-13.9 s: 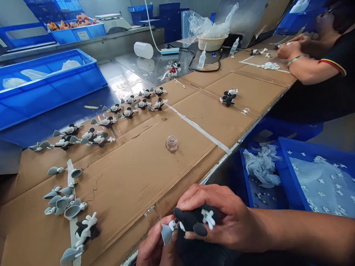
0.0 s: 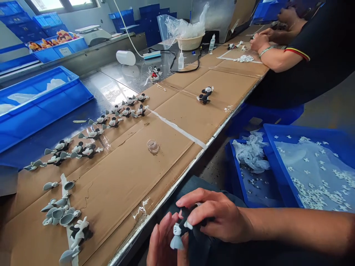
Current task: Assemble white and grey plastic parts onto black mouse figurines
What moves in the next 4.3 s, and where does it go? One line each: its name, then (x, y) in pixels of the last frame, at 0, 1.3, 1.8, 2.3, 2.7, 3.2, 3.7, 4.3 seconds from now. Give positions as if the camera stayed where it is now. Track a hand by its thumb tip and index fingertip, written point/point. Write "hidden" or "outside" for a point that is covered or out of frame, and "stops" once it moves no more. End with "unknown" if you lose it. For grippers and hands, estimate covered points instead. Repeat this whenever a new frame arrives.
black mouse figurine: (187, 217) (191, 218) (191, 226) (191, 227) (182, 229) (193, 253) (197, 260) outside
grey cone part with white glove: (177, 239) hidden (185, 201) (192, 205) (169, 231) outside outside outside
right hand: (193, 227)/(188, 226) (189, 233)/(185, 214) (192, 223)/(187, 234) (183, 220)/(178, 236) (180, 240)/(180, 219) (191, 261)/(183, 253) outside/(185, 263) outside

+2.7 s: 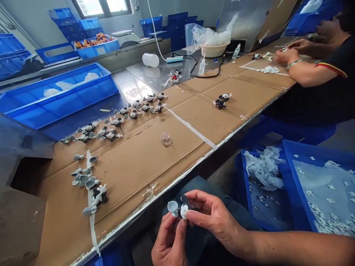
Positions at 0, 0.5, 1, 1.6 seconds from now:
black mouse figurine: (185, 209) (193, 228) (195, 235) outside
grey cone part with white glove: (173, 208) (173, 236) (176, 246) outside
left hand: (186, 219)/(173, 214) (179, 234)/(166, 229) (180, 241)/(170, 239) outside
right hand: (183, 214)/(184, 202) (190, 233)/(185, 223) (191, 243)/(185, 231) outside

